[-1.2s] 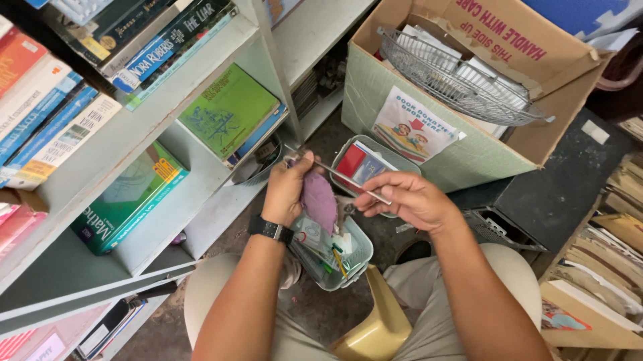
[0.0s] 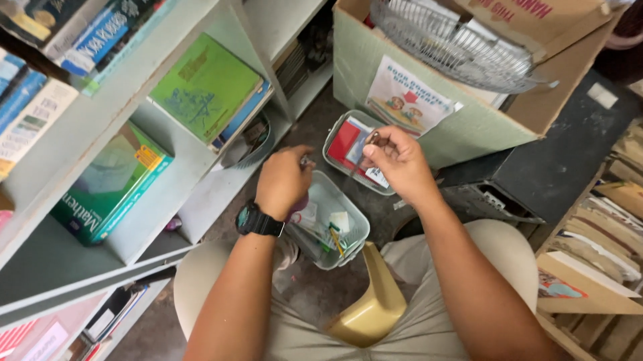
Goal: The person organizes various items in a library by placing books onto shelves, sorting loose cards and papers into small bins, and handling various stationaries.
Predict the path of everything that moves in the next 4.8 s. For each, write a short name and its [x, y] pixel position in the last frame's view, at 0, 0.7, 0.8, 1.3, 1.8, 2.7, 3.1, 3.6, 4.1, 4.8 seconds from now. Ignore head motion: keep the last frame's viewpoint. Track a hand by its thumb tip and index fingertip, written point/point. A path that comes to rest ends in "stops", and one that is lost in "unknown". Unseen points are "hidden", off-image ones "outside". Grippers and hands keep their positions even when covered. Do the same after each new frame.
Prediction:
metal straw: [360, 160] [324, 145] [322, 147] [328, 147] [310, 138] [294, 126] [297, 132] [288, 145] [323, 192] hidden
purple cloth pouch: [299, 201] [271, 206] [267, 207] [245, 212] [286, 206] [285, 206] [290, 208] [290, 209] [297, 214] [300, 221]
yellow pencil: [337, 243] [337, 243] [337, 243] [334, 238] [334, 214] [332, 186] [331, 217] hidden hidden [322, 187]
left hand: [311, 165]/[313, 153] [297, 170]/[303, 162] [295, 174]/[301, 164] [297, 175]/[308, 167] [291, 164]/[296, 155] [289, 162]/[284, 150] [291, 168]/[288, 160] [295, 168]/[294, 167] [304, 176]/[294, 167] [307, 184]/[300, 174]
right hand: [366, 148]/[367, 139] [340, 207]/[336, 201] [342, 223]/[340, 220] [341, 258]/[342, 260] [338, 233]/[338, 221] [342, 207]/[342, 198] [346, 229]/[344, 226] [317, 196]/[314, 180] [326, 206]/[325, 198] [335, 216]/[334, 214]

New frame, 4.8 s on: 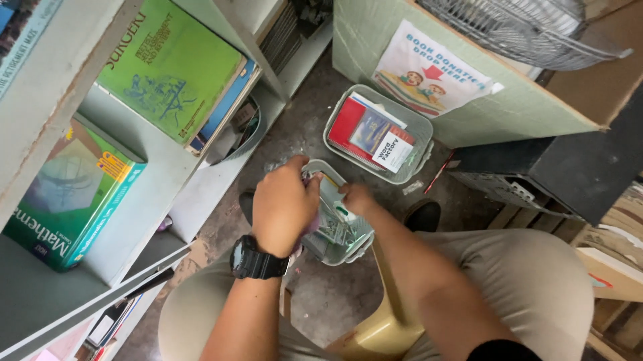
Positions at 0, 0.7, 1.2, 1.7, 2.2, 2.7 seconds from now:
metal straw: hidden hidden [341, 159] [568, 136] outside outside
purple cloth pouch: [312, 221] [315, 215] [304, 204] [341, 221] [368, 223] outside
left hand: [318, 178]/[308, 165] [320, 172]/[310, 158] [325, 154]/[314, 139] [372, 178]/[369, 165] [418, 192]/[420, 181] outside
right hand: [342, 194]/[340, 190] [346, 227]/[342, 228] [377, 199]/[358, 176] [517, 212]/[522, 175] [634, 261]/outside outside

